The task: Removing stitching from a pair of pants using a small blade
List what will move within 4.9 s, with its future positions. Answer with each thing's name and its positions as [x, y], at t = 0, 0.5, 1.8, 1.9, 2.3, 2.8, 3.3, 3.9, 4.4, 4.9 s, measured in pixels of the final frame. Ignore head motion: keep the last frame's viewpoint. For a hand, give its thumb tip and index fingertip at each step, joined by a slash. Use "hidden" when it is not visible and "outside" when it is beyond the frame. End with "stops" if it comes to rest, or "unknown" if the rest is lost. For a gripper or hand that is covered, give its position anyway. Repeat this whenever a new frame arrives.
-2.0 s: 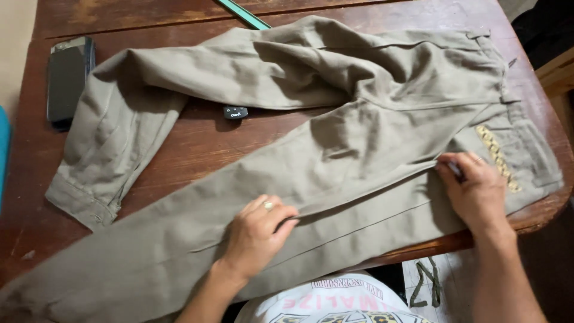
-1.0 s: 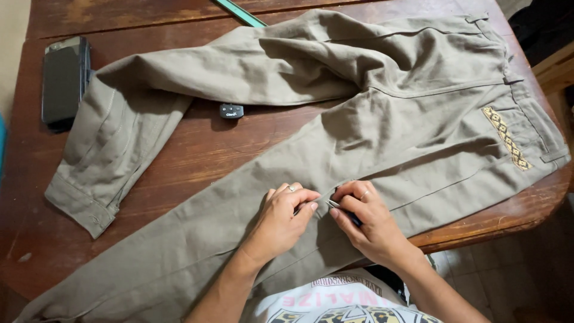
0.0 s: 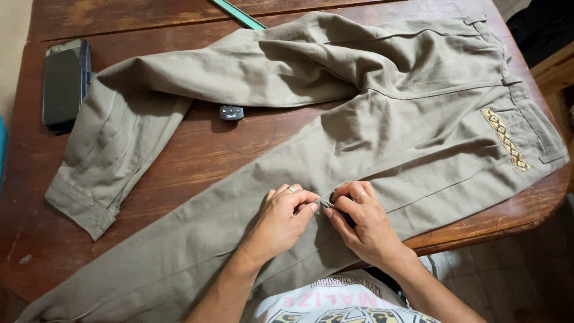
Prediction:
blue-handled thread snips: [340, 212] [340, 212] [341, 211] [341, 211] [349, 206] [382, 200] [368, 197] [371, 195] [407, 184] [382, 200]
left hand: [315, 206]/[322, 205] [314, 206]/[322, 205] [317, 207]/[322, 208] [317, 207]/[321, 208] [316, 208]/[321, 206] [343, 199]/[342, 186] [344, 189]/[345, 189] [344, 190]/[346, 191] [338, 207]/[342, 196] [344, 200]/[340, 196]
right hand: [328, 211]/[336, 215] [329, 210]/[335, 214] [329, 211]/[333, 213] [328, 210]/[334, 214] [337, 202]/[343, 208] [372, 197]/[378, 206] [355, 196]/[364, 199] [357, 191]/[366, 197] [403, 174]/[391, 170] [367, 194]/[362, 188]

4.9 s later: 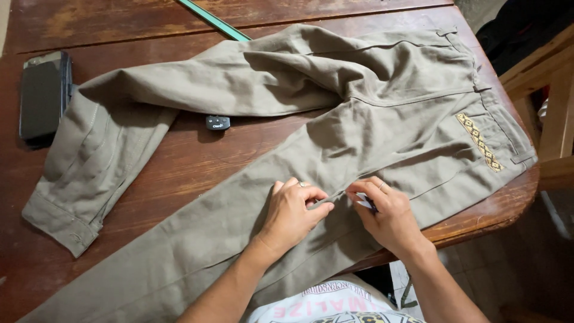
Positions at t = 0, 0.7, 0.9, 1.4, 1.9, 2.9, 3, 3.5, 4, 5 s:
blue-handled thread snips: [368, 204] [355, 211] [358, 213] [352, 231] [348, 213] [481, 249] [508, 262] [479, 226] [323, 232] [314, 251]
left hand: [331, 206]/[327, 202] [330, 206]/[328, 203] [332, 207]/[329, 204] [332, 216]/[324, 207] [328, 211]/[323, 214] [285, 238]/[281, 234] [282, 237]/[278, 236] [289, 239]/[277, 236] [276, 236]/[278, 242] [283, 240]/[277, 248]
right hand: [353, 198]/[348, 193] [342, 206]/[338, 196] [341, 209]/[341, 197] [334, 225]/[326, 229] [336, 209]/[332, 217] [453, 259]/[444, 258] [476, 272]/[462, 247] [457, 217]/[445, 211] [311, 222]/[315, 237] [297, 253]/[319, 259]

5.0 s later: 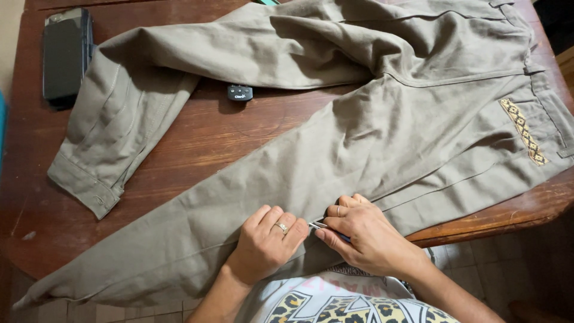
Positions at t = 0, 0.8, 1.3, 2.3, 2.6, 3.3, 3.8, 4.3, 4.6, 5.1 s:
blue-handled thread snips: [334, 232] [331, 230] [344, 211] [375, 218] [374, 218] [375, 212] [373, 232] [338, 257] [345, 229] [465, 189]
left hand: [304, 220]/[298, 227] [307, 217]/[298, 223] [305, 215]/[295, 226] [347, 199]/[341, 215] [350, 200]/[342, 214] [346, 199]/[337, 215] [338, 214]/[329, 207] [316, 223]/[317, 213] [326, 219]/[316, 213] [315, 217]/[311, 208]
right hand: [316, 233]/[338, 241] [316, 231]/[336, 238] [331, 207]/[345, 222] [360, 218]/[378, 231] [360, 218]/[376, 230] [359, 215]/[352, 201] [356, 232]/[352, 232] [330, 257]/[322, 259] [332, 227]/[323, 236] [446, 188]/[439, 183]

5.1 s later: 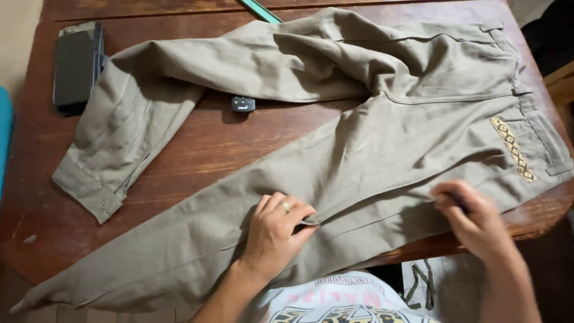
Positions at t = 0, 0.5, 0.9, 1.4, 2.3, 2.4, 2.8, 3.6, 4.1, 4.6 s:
khaki pants: [359, 141] [361, 142] [361, 143] [341, 143] [342, 145] [342, 145] [341, 146] [339, 146] [341, 146] [347, 145]
blue-handled thread snips: [458, 201] [416, 182] [437, 171] [438, 202] [294, 204] [294, 204] [295, 203] [294, 200] [330, 191] [340, 197]
left hand: [313, 225]/[310, 216] [254, 231]/[250, 227] [273, 215]/[271, 200] [277, 204]/[270, 196] [276, 192]/[281, 196] [276, 192]/[281, 196] [276, 192]/[280, 196] [276, 190]/[277, 198] [275, 191]/[279, 196] [311, 186]/[312, 182]
right hand: [440, 200]/[434, 195] [406, 179]/[396, 170] [427, 168]/[419, 160] [426, 190]/[418, 183] [282, 204]/[300, 217] [281, 203]/[299, 216] [282, 202]/[299, 215] [282, 198]/[298, 212] [323, 186]/[324, 205] [328, 194]/[337, 209]

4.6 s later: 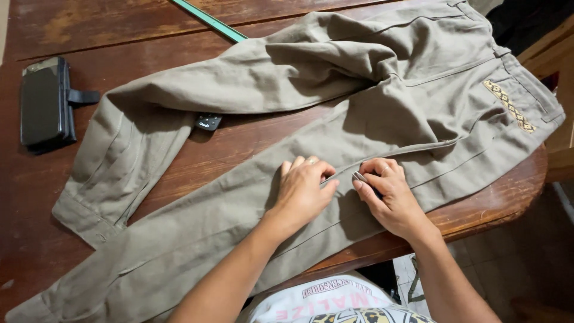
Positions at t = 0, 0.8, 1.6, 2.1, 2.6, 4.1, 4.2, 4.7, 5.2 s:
blue-handled thread snips: [369, 185] [361, 180] [363, 172] [358, 196] [343, 209] [543, 178] outside outside outside
left hand: [335, 182]/[333, 177] [335, 173]/[337, 176] [338, 187]/[335, 182] [329, 201]/[328, 185] [328, 195]/[320, 192] [290, 225]/[284, 199] [285, 225]/[278, 202] [281, 224]/[276, 205] [282, 228]/[275, 210]
right hand: [356, 184]/[367, 198] [348, 179]/[364, 191] [342, 171]/[340, 168] [348, 201]/[346, 199] [332, 210]/[325, 212] [510, 172]/[512, 167] [544, 199]/[545, 195] outside outside/[573, 190]

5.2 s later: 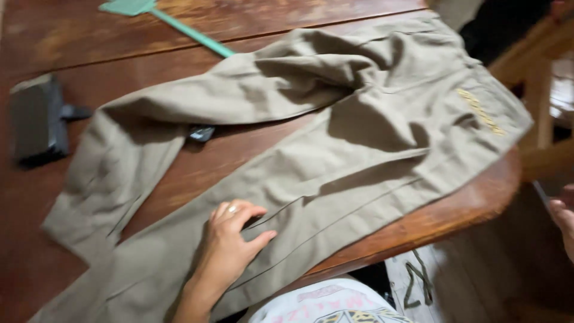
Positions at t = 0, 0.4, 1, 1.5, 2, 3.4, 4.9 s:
blue-handled thread snips: [549, 201] [388, 211] [344, 213] [347, 217] [285, 246] [279, 243] [337, 231]
left hand: [273, 233]/[266, 215] [266, 231]/[261, 221] [246, 227]/[247, 238] [249, 227]/[246, 244] [251, 230]/[244, 245] [252, 231]/[246, 242] [301, 216]/[292, 207]
right hand: [547, 192]/[544, 189] [371, 205]/[357, 204] [338, 210]/[330, 209] [342, 216]/[335, 218] [275, 249]/[300, 256] [273, 247]/[297, 252] [323, 217]/[328, 237]

